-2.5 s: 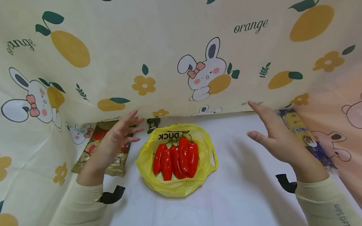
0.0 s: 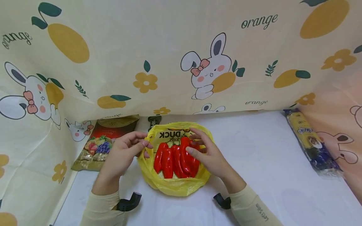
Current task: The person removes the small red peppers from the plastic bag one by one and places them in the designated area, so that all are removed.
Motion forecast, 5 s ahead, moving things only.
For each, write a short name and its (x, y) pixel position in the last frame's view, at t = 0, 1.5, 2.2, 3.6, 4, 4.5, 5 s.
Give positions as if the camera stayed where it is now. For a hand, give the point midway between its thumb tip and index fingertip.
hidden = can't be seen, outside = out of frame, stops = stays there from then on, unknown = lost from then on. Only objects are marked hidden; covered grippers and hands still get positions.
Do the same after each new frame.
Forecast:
small red pepper: (186, 155) (181, 152) (182, 157) (221, 158) (237, 154) (235, 160) (227, 163)
right hand: (192, 139) (181, 152) (185, 151) (223, 151) (238, 147) (235, 153) (228, 154)

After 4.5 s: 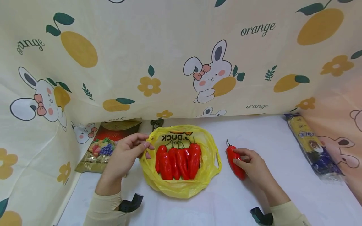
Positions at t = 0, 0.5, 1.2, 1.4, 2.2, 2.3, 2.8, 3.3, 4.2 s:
small red pepper: (235, 162) (228, 164) (223, 165) stops
right hand: (236, 156) (229, 157) (225, 159) (226, 158) (233, 145) (232, 145) (222, 147) (210, 150) (193, 154)

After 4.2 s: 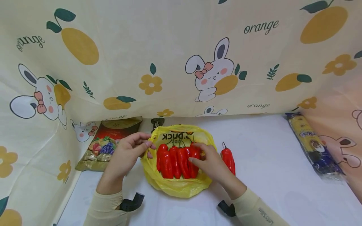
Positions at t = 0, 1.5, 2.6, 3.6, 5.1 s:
small red pepper: (194, 159) (196, 155) (236, 155) (243, 166) (237, 166)
right hand: (194, 153) (198, 149) (239, 144) (242, 154) (244, 148)

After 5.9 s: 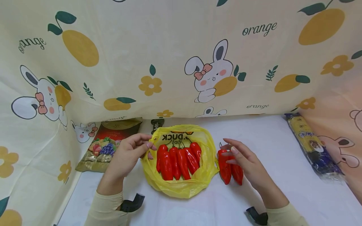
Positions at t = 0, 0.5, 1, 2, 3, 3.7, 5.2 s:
small red pepper: (183, 164) (183, 164) (183, 164) (181, 160) (177, 161) (187, 158) (237, 159)
right hand: (229, 145) (209, 147) (188, 152) (181, 158) (178, 161) (187, 148) (240, 149)

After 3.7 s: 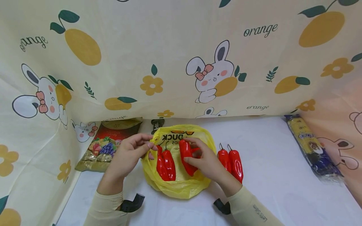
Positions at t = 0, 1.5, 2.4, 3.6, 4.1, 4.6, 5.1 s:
small red pepper: (187, 158) (238, 160) (252, 166) (248, 166) stops
right hand: (187, 149) (240, 150) (253, 155) (251, 154) (257, 150) (250, 148) (230, 154)

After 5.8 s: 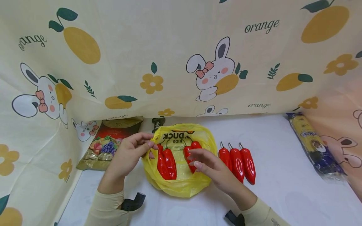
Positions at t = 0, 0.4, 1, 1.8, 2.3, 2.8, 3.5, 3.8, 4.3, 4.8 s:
small red pepper: (170, 163) (170, 163) (168, 161) (169, 160) (171, 160) (172, 159) (178, 155) (183, 158) (195, 163) (216, 162)
right hand: (195, 158) (175, 157) (166, 160) (170, 158) (171, 158) (173, 158) (180, 148) (185, 151) (198, 157) (220, 156)

